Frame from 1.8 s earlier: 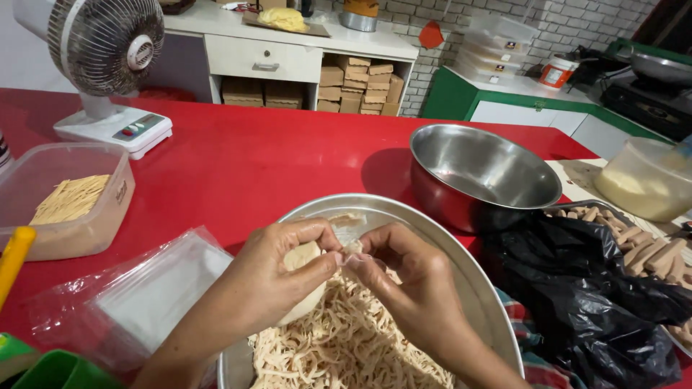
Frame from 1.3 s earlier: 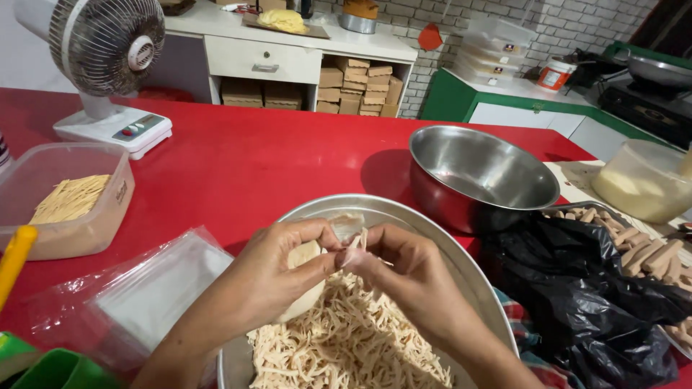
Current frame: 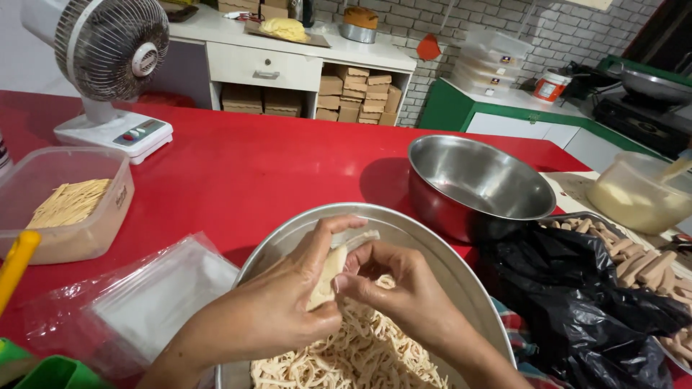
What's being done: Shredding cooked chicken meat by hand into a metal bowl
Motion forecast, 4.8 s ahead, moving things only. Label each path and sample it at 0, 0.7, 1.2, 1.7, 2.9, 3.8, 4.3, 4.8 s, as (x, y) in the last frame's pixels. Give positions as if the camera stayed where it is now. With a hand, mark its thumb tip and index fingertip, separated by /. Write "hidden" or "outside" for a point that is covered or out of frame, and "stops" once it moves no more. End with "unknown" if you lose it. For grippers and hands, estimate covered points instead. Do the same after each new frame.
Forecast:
chunk of cooked chicken breast: (327, 279) (330, 283) (335, 279) (297, 271) (304, 286) (301, 285) stops
left hand: (328, 310)/(366, 224) (328, 314)/(367, 227) (330, 311)/(371, 260) (297, 264)/(339, 231) (348, 261)/(334, 262) (353, 269)/(335, 267) (353, 268)/(336, 268) (348, 259)/(340, 266)
right hand: (334, 282)/(344, 283) (339, 278)/(352, 289) (345, 281)/(350, 284) (392, 229)/(399, 234) (352, 265)/(355, 259) (348, 266)/(353, 269) (354, 265)/(352, 265) (401, 213)/(400, 225)

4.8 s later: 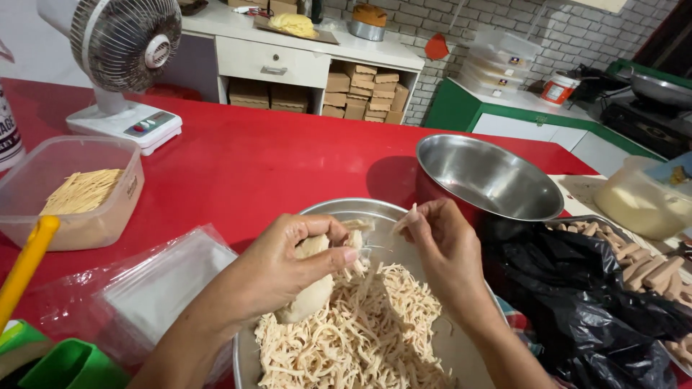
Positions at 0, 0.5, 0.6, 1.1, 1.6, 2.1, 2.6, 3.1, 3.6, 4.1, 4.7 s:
chunk of cooked chicken breast: (310, 279) (313, 280) (314, 282) (313, 279) (311, 281) (313, 281) (313, 283) (312, 288) (324, 290) (318, 296) (314, 296)
left hand: (359, 253)/(351, 260) (360, 254)/(344, 271) (356, 257)/(340, 273) (353, 253)/(342, 272) (358, 246)/(342, 262) (362, 259)/(355, 265) (354, 261)/(344, 261) (374, 300)/(364, 273) (382, 328)/(381, 283) (370, 298)/(358, 307) (379, 275)/(356, 294)
right hand: (411, 210)/(410, 222) (355, 260)/(362, 262) (356, 263)/(363, 267) (355, 264)/(356, 254) (395, 228)/(393, 239) (368, 257)/(378, 230) (407, 227)/(420, 217) (383, 243)/(382, 234) (395, 237)/(393, 229) (395, 229)/(398, 222) (389, 254)/(391, 249)

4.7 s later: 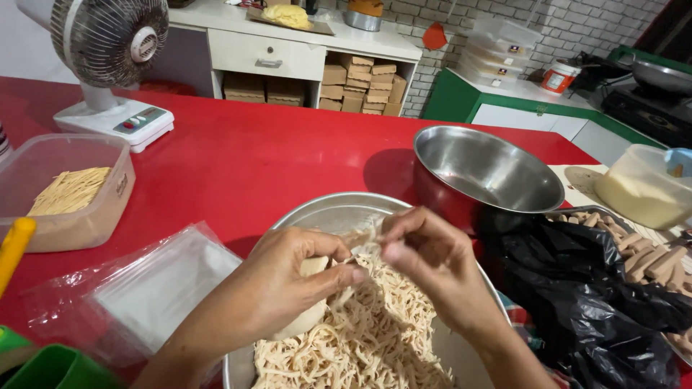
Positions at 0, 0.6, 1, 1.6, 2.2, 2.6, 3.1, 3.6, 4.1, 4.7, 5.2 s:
chunk of cooked chicken breast: (306, 296) (306, 289) (300, 300) (301, 298) (306, 290) (309, 270) (325, 276) (362, 278) (343, 259) (345, 257) (305, 223)
left hand: (373, 273)/(350, 293) (347, 267)/(339, 289) (353, 254)/(366, 267) (357, 262)/(345, 285) (349, 286)/(360, 272) (328, 260)/(350, 233) (331, 304)/(367, 216) (349, 299)/(365, 275) (350, 268)/(363, 242) (337, 284)/(348, 258) (314, 236)/(306, 238)
right hand: (384, 251)/(385, 246) (359, 256)/(362, 252) (385, 228)/(386, 232) (394, 227)/(389, 223) (350, 255)/(353, 258) (409, 214)/(406, 210) (355, 250)/(343, 221) (388, 232)/(375, 226) (349, 270)/(353, 262) (342, 276)/(352, 281) (372, 318)/(379, 311)

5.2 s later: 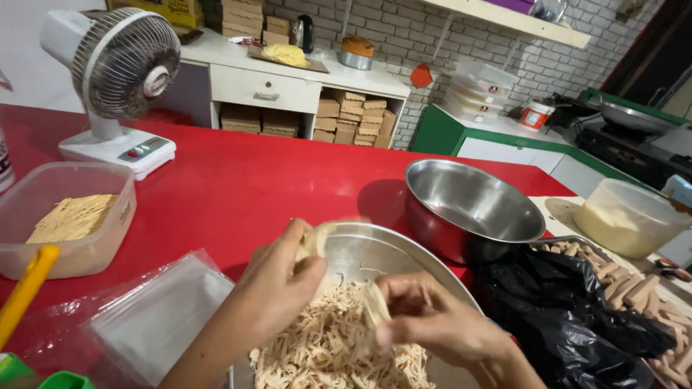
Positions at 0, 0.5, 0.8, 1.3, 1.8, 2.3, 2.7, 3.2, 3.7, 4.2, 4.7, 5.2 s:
chunk of cooked chicken breast: (309, 251) (306, 277) (310, 282) (303, 292) (305, 294) (303, 293) (303, 292) (296, 286) (305, 286) (308, 294) (300, 288) (296, 293)
left hand: (318, 263)/(310, 265) (355, 273)/(356, 267) (350, 285)/(350, 278) (338, 277)/(334, 274) (346, 290)/(345, 271) (341, 288)/(331, 281) (347, 289)/(329, 282) (327, 270)/(338, 257) (354, 277)/(347, 257) (351, 291)/(333, 293) (345, 275)/(327, 276) (332, 283)/(323, 276)
right hand: (375, 340)/(380, 334) (359, 285)/(364, 274) (347, 286)/(353, 286) (373, 260)/(369, 258) (354, 285)/(374, 260) (381, 260)/(402, 244) (340, 289)/(346, 286) (391, 243)/(386, 253) (367, 263)/(361, 267) (351, 289)/(350, 292) (369, 260)/(358, 263) (341, 274)/(335, 285)

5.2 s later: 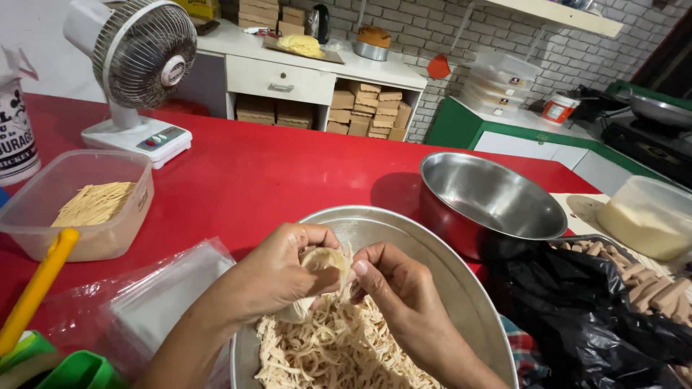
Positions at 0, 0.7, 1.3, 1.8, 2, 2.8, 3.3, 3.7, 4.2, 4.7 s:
chunk of cooked chicken breast: (309, 283) (307, 280) (305, 283) (303, 283) (304, 284) (301, 288) (299, 292) (296, 296) (299, 293) (295, 297)
left hand: (346, 274)/(337, 267) (346, 261)/(345, 268) (350, 262)/(334, 271) (344, 251)/(347, 252) (338, 256)/(346, 248) (343, 252)/(337, 253) (355, 262)/(356, 256) (350, 261)/(352, 252) (354, 254)/(352, 254) (346, 255)/(338, 261)
right hand: (355, 266)/(349, 277) (383, 239)/(383, 245) (384, 249)/(386, 247) (363, 247)/(364, 245) (378, 239)/(366, 242) (385, 235)/(381, 228) (352, 260)/(355, 267) (385, 233)/(382, 239) (353, 261)/(351, 265) (384, 240)/(379, 249)

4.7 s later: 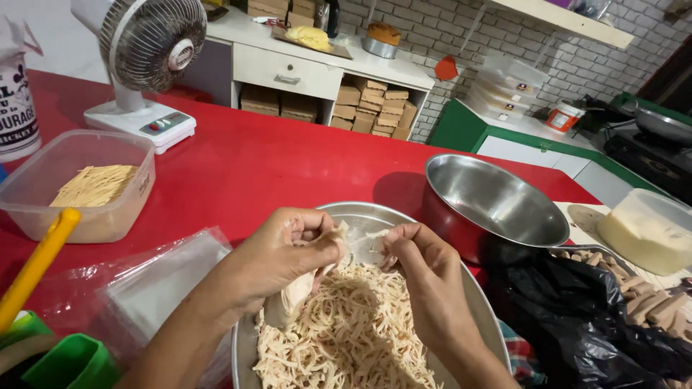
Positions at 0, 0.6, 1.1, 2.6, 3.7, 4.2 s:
chunk of cooked chicken breast: (295, 290) (293, 295) (294, 295) (297, 291) (290, 301) (286, 306)
left hand: (348, 250)/(340, 256) (349, 264)/(341, 260) (355, 258)/(340, 268) (352, 256)/(342, 262) (350, 260)/(346, 255) (347, 270)/(346, 270)
right hand: (388, 237)/(383, 246) (375, 251)/(373, 256) (367, 250)/(365, 255) (413, 235)/(398, 231) (354, 261)/(349, 267) (386, 257)/(384, 255)

